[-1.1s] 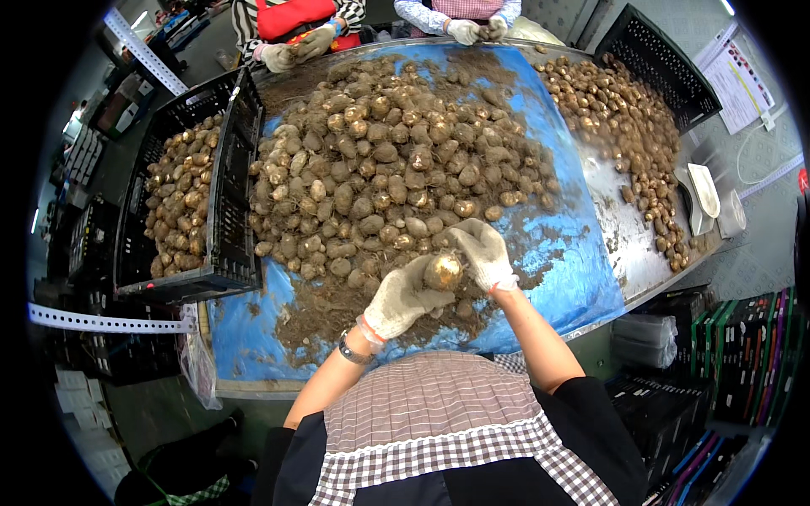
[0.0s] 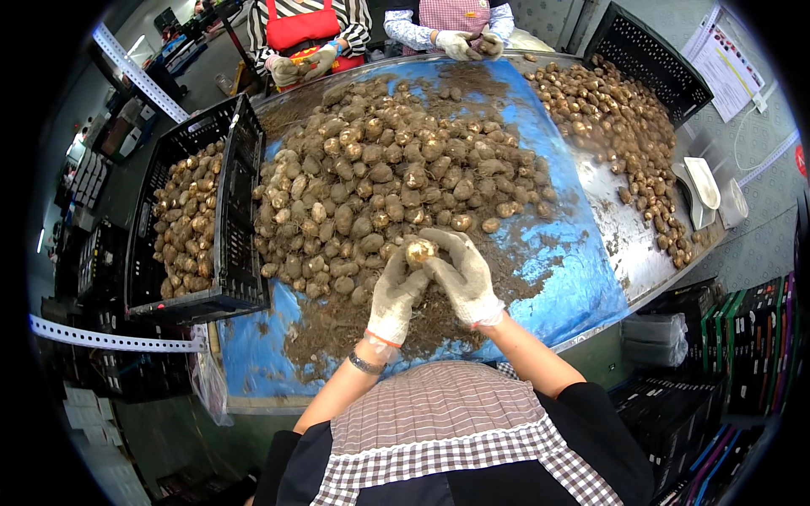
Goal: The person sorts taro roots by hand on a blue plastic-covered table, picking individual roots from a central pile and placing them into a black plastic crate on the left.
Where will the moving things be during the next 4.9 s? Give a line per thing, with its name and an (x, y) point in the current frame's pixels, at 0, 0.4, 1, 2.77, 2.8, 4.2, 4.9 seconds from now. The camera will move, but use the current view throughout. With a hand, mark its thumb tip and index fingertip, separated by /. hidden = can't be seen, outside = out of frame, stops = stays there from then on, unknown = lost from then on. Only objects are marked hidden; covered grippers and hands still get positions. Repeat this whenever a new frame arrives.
muddy brown taro root: hidden hidden hidden (385, 249) (385, 251) (396, 284) hidden
left hand: (423, 270)/(414, 243) (422, 270)/(413, 242) (419, 268)/(412, 241) (381, 235)/(393, 237) (383, 236)/(394, 240) (385, 297)/(385, 284) (266, 245)/(290, 232)
right hand: (431, 260)/(431, 234) (436, 235)/(427, 233) (449, 245)/(444, 237) (392, 250)/(395, 231) (392, 252)/(395, 232) (411, 265)/(405, 258) (399, 277)/(375, 286)

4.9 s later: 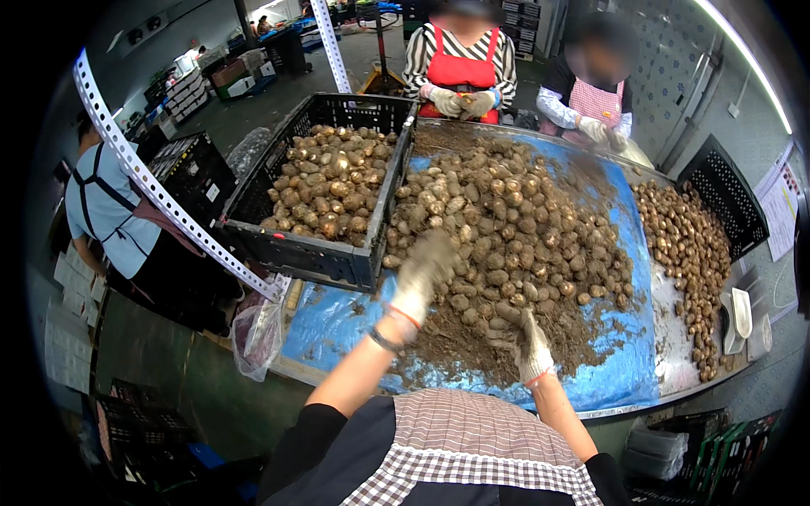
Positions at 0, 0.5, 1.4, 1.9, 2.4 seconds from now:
soiled white work glove: hidden (485, 353) (419, 313) (462, 360) (480, 361)
left hand: (444, 236)/(452, 237) (463, 313)/(464, 308) (400, 269)/(405, 277) (493, 322)/(491, 316) (513, 340)/(510, 319)
right hand: (526, 307)/(497, 309) (490, 320)/(459, 321) (572, 291)/(515, 279) (592, 253)/(526, 222) (541, 263)/(515, 224)

